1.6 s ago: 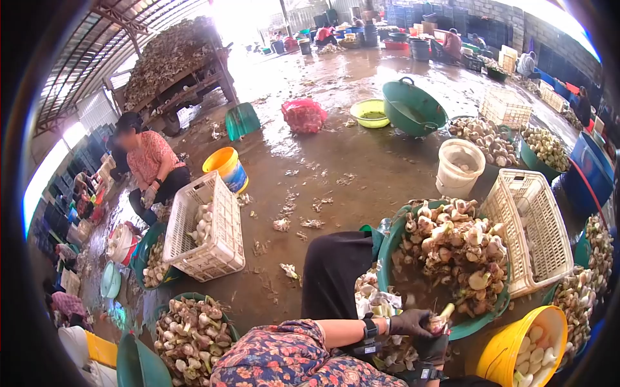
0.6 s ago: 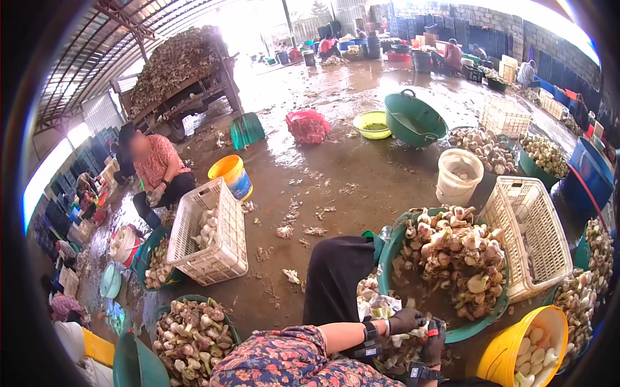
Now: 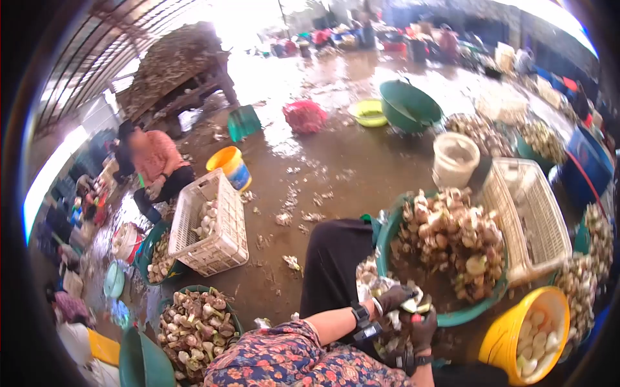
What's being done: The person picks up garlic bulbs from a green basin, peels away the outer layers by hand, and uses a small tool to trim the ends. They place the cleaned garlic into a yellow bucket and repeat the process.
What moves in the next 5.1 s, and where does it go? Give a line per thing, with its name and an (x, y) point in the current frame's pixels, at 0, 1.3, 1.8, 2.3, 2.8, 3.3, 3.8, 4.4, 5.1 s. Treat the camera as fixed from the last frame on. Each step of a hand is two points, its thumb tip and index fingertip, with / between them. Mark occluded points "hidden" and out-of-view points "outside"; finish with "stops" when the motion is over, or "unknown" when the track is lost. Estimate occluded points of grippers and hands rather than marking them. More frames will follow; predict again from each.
garlic bulb: hidden hidden hidden (455, 302) (443, 305) (438, 315) (437, 309) (436, 320) (433, 310)
small trimming knife: (417, 316) (463, 319) (458, 313) (463, 314) (450, 311) (453, 318) (444, 314) (450, 315) (446, 320)
left hand: (417, 292)/(415, 296) (444, 307)/(443, 286) (442, 299)/(444, 295) (453, 311)/(457, 302) (439, 311)/(431, 307) (415, 289)/(410, 290) (429, 309)/(423, 305) (438, 321)/(443, 310) (431, 325)/(429, 318)
right hand: (416, 312)/(422, 302) (467, 315)/(462, 313) (461, 311)/(458, 309) (466, 307)/(464, 308) (454, 305)/(451, 307) (456, 309)/(451, 310) (449, 309)/(446, 313) (429, 318)/(435, 306) (446, 311)/(438, 307)

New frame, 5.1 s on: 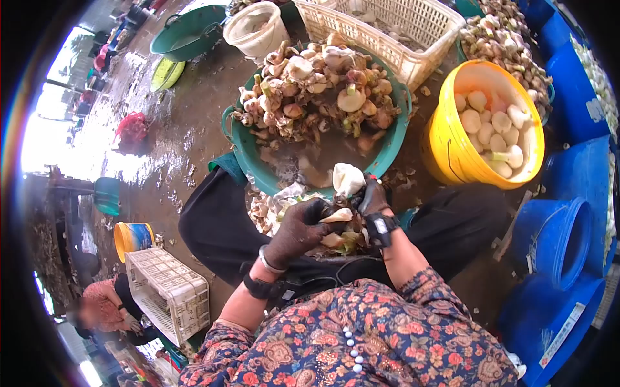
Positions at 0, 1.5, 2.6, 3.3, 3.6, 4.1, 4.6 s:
garlic bulb: hidden hidden (346, 183) (335, 193) (321, 186) (336, 190) (353, 180)
small trimming knife: (371, 178) (419, 152) (364, 178) (347, 191) (345, 198) (359, 179) (379, 170)
left hand: (337, 222)/(331, 215) (377, 150)/(371, 134) (347, 194)/(333, 166) (326, 189)/(329, 187) (314, 196)/(309, 175) (312, 197)/(313, 192) (326, 216)/(319, 201)
right hand: (362, 170)/(349, 173) (420, 138)/(398, 141) (357, 170)/(339, 182) (337, 188)/(332, 185) (334, 196)/(330, 172) (358, 170)/(355, 181) (377, 160)/(368, 176)

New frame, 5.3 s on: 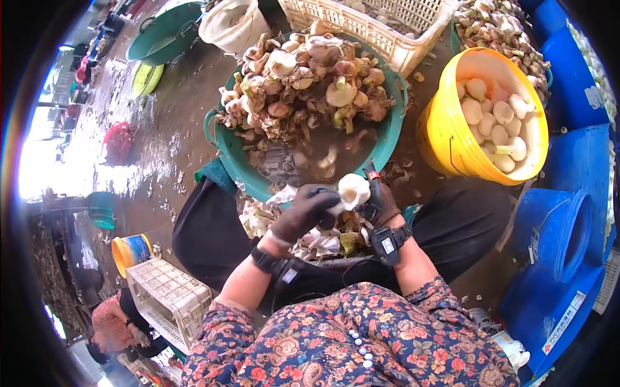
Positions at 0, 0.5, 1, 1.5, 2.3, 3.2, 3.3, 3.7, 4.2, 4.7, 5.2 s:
garlic bulb: (354, 190) (551, 119) (517, 126) stops
garlic bulb: hidden hidden (346, 175) (345, 184) (333, 197) (338, 200) (336, 199) (231, 100) hidden hidden hidden
small trimming knife: (371, 172) (440, 151) (362, 172) (365, 179) (351, 192) (344, 208) (344, 206) (361, 178) (353, 176) stops
left hand: (335, 198)/(336, 204) (365, 152)/(357, 134) (353, 188)/(347, 165) (348, 198)/(335, 166) (320, 189)/(326, 190) (324, 202)/(330, 199) (321, 200)/(329, 199) (222, 99)/(232, 96) (304, 158)/(303, 155) (314, 196)/(308, 197) (305, 149)/(303, 147)
right hand: (372, 164)/(357, 177) (445, 136)/(404, 135) (358, 163)/(363, 174) (362, 171)/(341, 179) (342, 183)/(333, 197) (333, 205)/(326, 189) (332, 202)/(325, 188) (357, 170)/(347, 180) (349, 167)/(343, 177) (350, 166)/(344, 176) (345, 167)/(342, 175)

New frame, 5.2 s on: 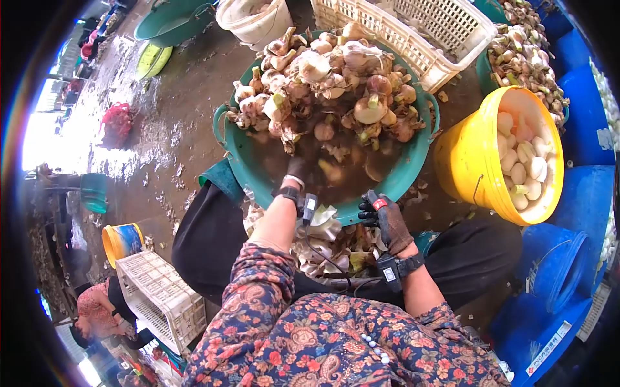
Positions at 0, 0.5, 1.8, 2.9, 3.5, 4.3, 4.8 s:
garlic bulb: hidden (351, 213) (340, 219) (513, 162) hidden hidden hidden
garlic bulb: hidden hidden hidden hidden (349, 206) (347, 219) (361, 218)
small trimming knife: (375, 200) (366, 208) (357, 242) hidden (365, 204) (367, 229) (382, 206)
left hand: (323, 160)/(320, 158) (364, 228)/(357, 202) (323, 214)/(327, 195) (328, 182)/(321, 179) (358, 217)/(354, 195) (336, 216)/(336, 203) (333, 240)/(337, 236)
right hand: (371, 192)/(364, 198) (363, 205)/(368, 207) (353, 235)/(350, 208) (476, 189)/(442, 171) (361, 198)/(364, 204) (357, 222)/(346, 214) (372, 202)/(365, 198)

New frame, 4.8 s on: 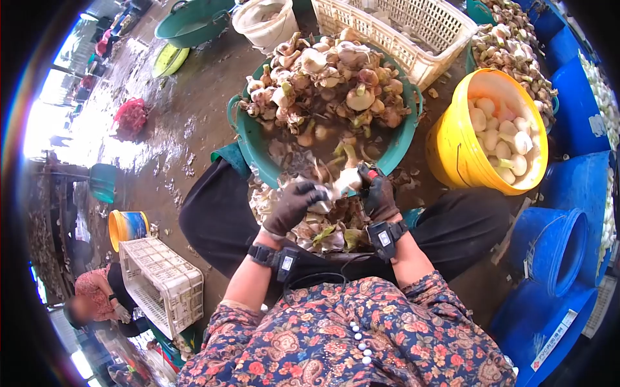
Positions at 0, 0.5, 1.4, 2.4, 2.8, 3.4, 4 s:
garlic bulb: hidden hidden hidden (333, 169) (332, 182) (331, 186) (346, 190)
small trimming knife: (369, 173) (362, 173) (373, 175) (365, 169) (349, 180) (353, 186) (353, 179)
left hand: (323, 195)/(328, 194) (344, 176)/(341, 176) (325, 175)/(317, 174) (338, 177)/(333, 166) (339, 198)/(330, 177) (335, 202)/(328, 188) (337, 200)/(337, 184)
right hand: (360, 168)/(355, 166) (359, 167)/(354, 171) (370, 167)/(360, 171) (365, 169)/(364, 171) (345, 173)/(347, 182) (345, 181)/(342, 192) (348, 171)/(340, 188)

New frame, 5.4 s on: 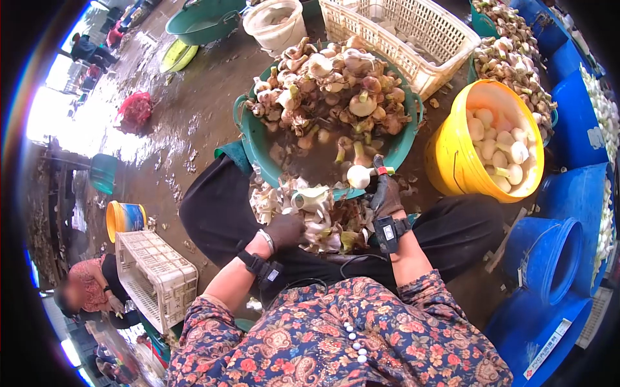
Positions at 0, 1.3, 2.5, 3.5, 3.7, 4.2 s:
garlic bulb: hidden (334, 194) (339, 181) (315, 182) (338, 191) (365, 179)
small trimming knife: (380, 167) hidden hidden (334, 203) (361, 180) hidden
left hand: (311, 239)/(303, 230) (343, 192)/(335, 197) (329, 195)/(331, 181) (315, 187)/(316, 177) (303, 205)/(303, 188) (278, 212)/(287, 200)
right hand: (378, 159)/(369, 171) (352, 181)/(360, 170) (358, 181)/(341, 183) (331, 199)/(328, 186) (356, 174)/(347, 174) (376, 171)/(357, 169)

